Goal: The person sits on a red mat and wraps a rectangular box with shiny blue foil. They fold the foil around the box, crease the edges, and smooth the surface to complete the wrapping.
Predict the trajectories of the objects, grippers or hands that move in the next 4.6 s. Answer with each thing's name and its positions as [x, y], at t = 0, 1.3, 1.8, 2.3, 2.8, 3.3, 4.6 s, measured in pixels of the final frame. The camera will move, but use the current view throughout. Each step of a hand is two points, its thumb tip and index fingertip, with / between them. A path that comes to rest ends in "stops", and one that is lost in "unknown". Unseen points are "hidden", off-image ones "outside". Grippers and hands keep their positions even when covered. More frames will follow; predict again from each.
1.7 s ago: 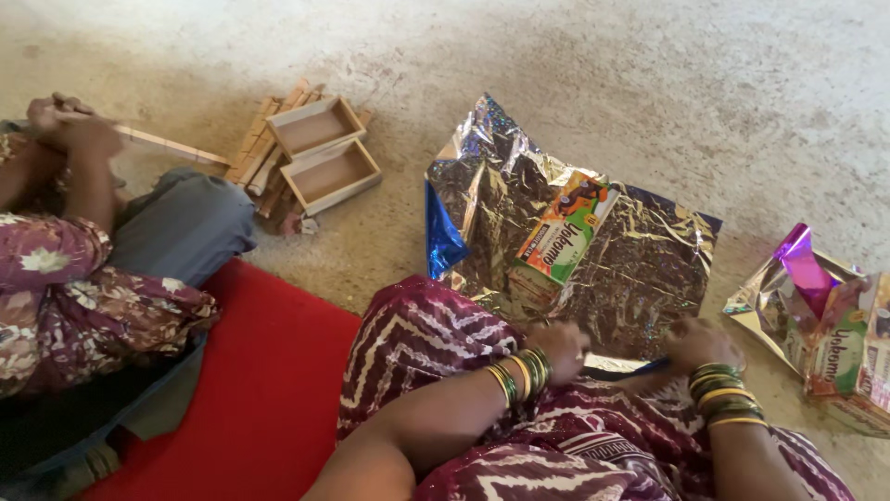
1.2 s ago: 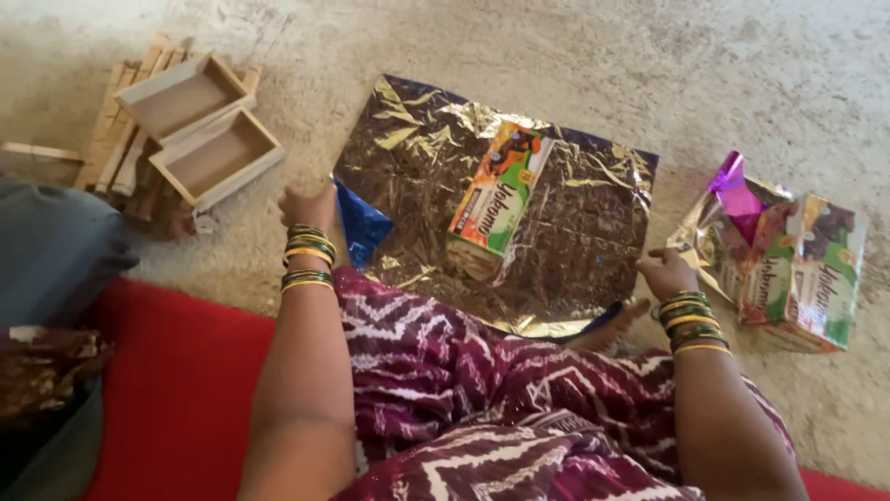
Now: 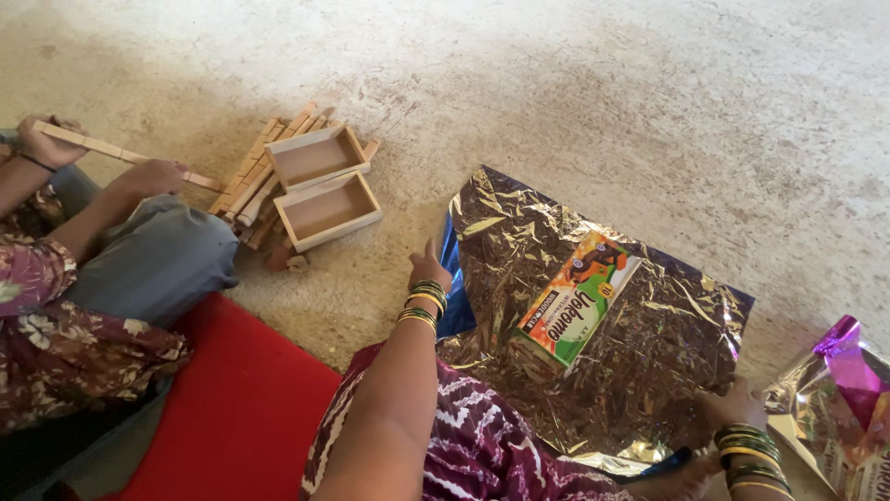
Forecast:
blue and silver foil sheet: [591, 320] [591, 314] [592, 319] [579, 325] [558, 322] [560, 321] [549, 308]
left hand: [441, 274]/[428, 235] [449, 269]/[453, 261] [458, 266]/[462, 252] [455, 269]/[460, 251] [445, 275]/[449, 253] [435, 267]/[439, 234] [424, 317]/[404, 285]
right hand: [695, 391]/[739, 374] [692, 386]/[708, 387] [682, 371]/[709, 372] [688, 401]/[700, 382] [693, 398]/[715, 399] [704, 378]/[718, 382] [742, 438]/[775, 414]

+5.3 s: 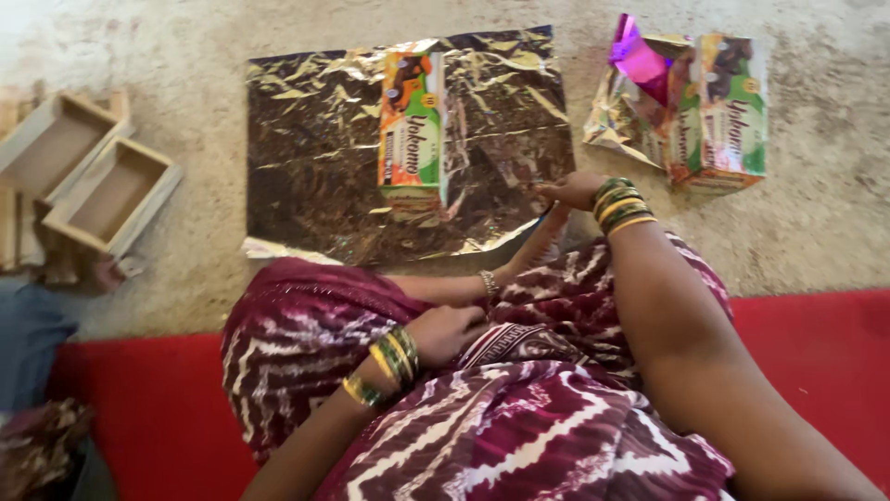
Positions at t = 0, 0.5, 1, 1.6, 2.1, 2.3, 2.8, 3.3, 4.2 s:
left hand: [487, 325]/[482, 322] [471, 299]/[472, 263] [507, 276]/[483, 263] [507, 291]/[497, 271] [511, 301]/[495, 283] [513, 295]/[498, 269] [479, 264]/[475, 246] [366, 209]/[354, 218] [443, 267]/[437, 264]
right hand: [533, 190]/[555, 197] [522, 225]/[520, 203] [523, 228]/[524, 210] [541, 269]/[558, 259] [557, 205]/[564, 194] [513, 250]/[506, 212] [517, 250]/[514, 210] [517, 249]/[510, 208] [511, 260]/[500, 219]

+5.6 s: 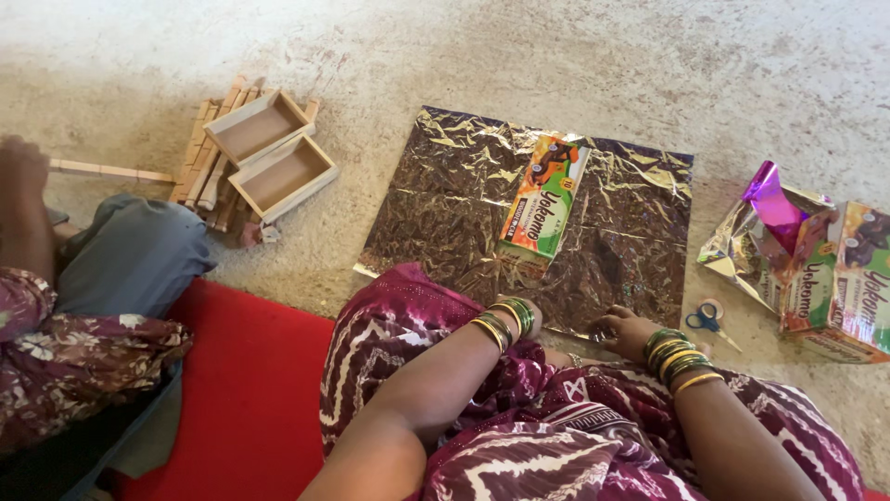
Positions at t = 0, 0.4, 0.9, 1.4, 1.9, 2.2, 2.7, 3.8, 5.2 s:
orange and green Yokomo box: [544, 200] [544, 200] [544, 200] [544, 200] [544, 200] [544, 200] [545, 194] [545, 196] [617, 237]
left hand: [532, 335]/[528, 327] [534, 337]/[528, 330] [535, 337]/[530, 330] [534, 335]/[530, 329] [560, 319]/[554, 314] [579, 297]/[559, 305] [550, 266]/[506, 211] [555, 263]/[492, 214] [588, 307]/[574, 269]
right hand: [600, 346]/[589, 329] [597, 342]/[596, 325] [597, 335]/[601, 328] [599, 345]/[606, 343] [604, 333]/[589, 311] [599, 335]/[591, 318] [594, 335]/[589, 317] [596, 322]/[593, 303] [597, 305]/[651, 255]

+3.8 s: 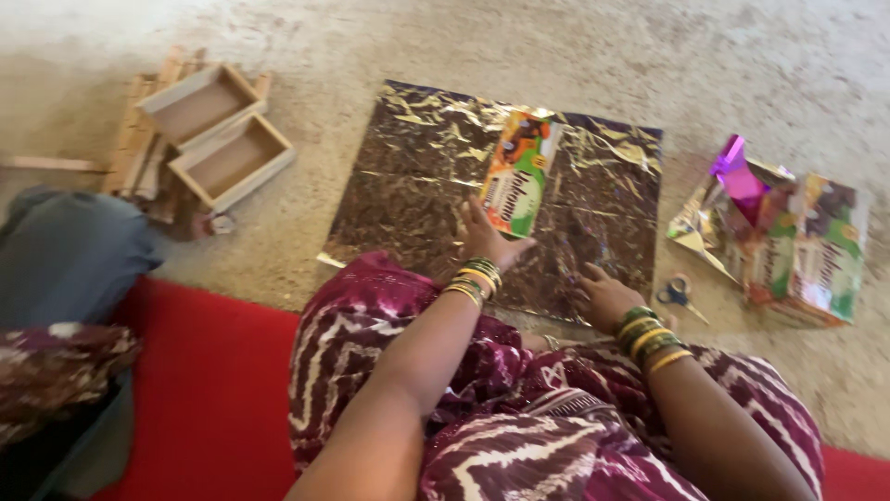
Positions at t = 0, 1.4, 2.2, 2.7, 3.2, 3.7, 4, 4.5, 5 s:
orange and green Yokomo box: [520, 175] [591, 216] [592, 216] [590, 216] [657, 189] [613, 193] [609, 185] stops
left hand: [532, 244]/[467, 195] [565, 287]/[550, 249] [509, 296]/[499, 243] [508, 307]/[492, 249] [504, 310]/[491, 252] [499, 313]/[494, 254] stops
right hand: [572, 300]/[569, 282] [574, 284]/[625, 233] [534, 279]/[571, 226] [542, 278]/[583, 226] [594, 249]/[657, 202] [567, 250]/[610, 200] [558, 248]/[603, 197] stops

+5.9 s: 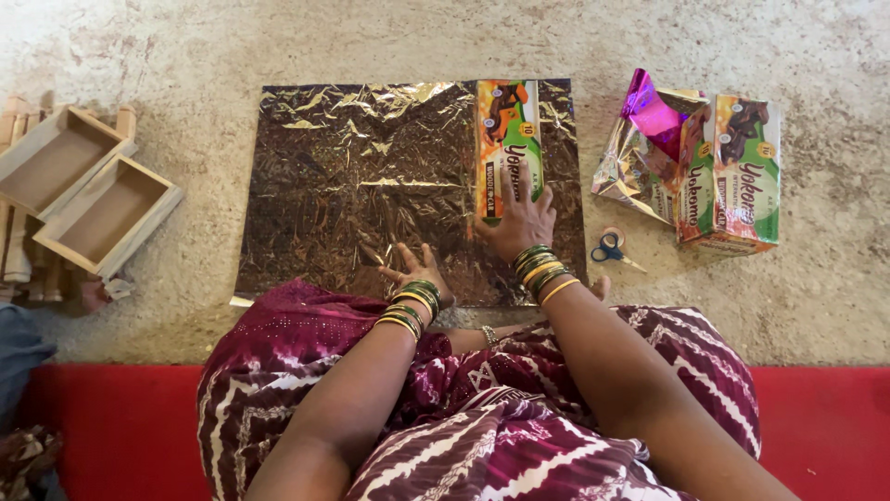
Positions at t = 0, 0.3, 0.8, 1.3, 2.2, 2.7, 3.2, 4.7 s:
left hand: [446, 299]/[424, 240] [452, 296]/[423, 240] [446, 288]/[427, 238] [442, 279]/[428, 237] [501, 257]/[513, 212] [501, 259]/[507, 215] [498, 260]/[509, 216] [488, 250]/[508, 211]
right hand: [474, 223]/[504, 164] [470, 221]/[502, 163] [468, 217]/[508, 157] [473, 218]/[505, 159] [559, 228]/[588, 207] [559, 231]/[591, 209] [557, 228]/[592, 210] [559, 208]/[570, 181]

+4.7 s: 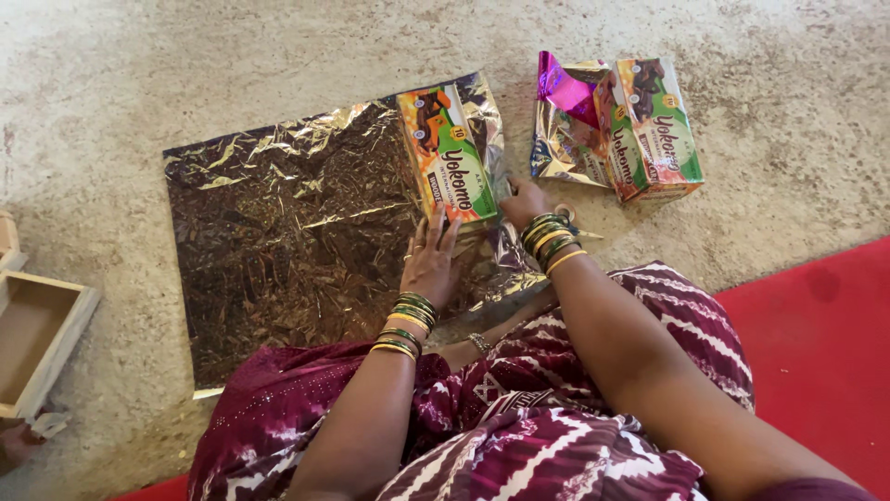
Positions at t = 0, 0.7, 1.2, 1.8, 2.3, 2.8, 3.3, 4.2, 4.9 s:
left hand: [448, 257]/[457, 215] [461, 257]/[456, 216] [454, 260]/[459, 213] [457, 264]/[456, 214] [452, 263]/[457, 214] [464, 257]/[458, 215] [447, 220]/[415, 187] [440, 220]/[422, 189] [437, 225]/[417, 192]
right hand: [503, 198]/[505, 171] [496, 199]/[482, 174] [499, 201]/[495, 195] [479, 177]/[484, 156] [470, 180]/[478, 159] [454, 196]/[474, 147] [458, 197]/[479, 138] [465, 174]/[469, 136] [481, 132]/[463, 126]

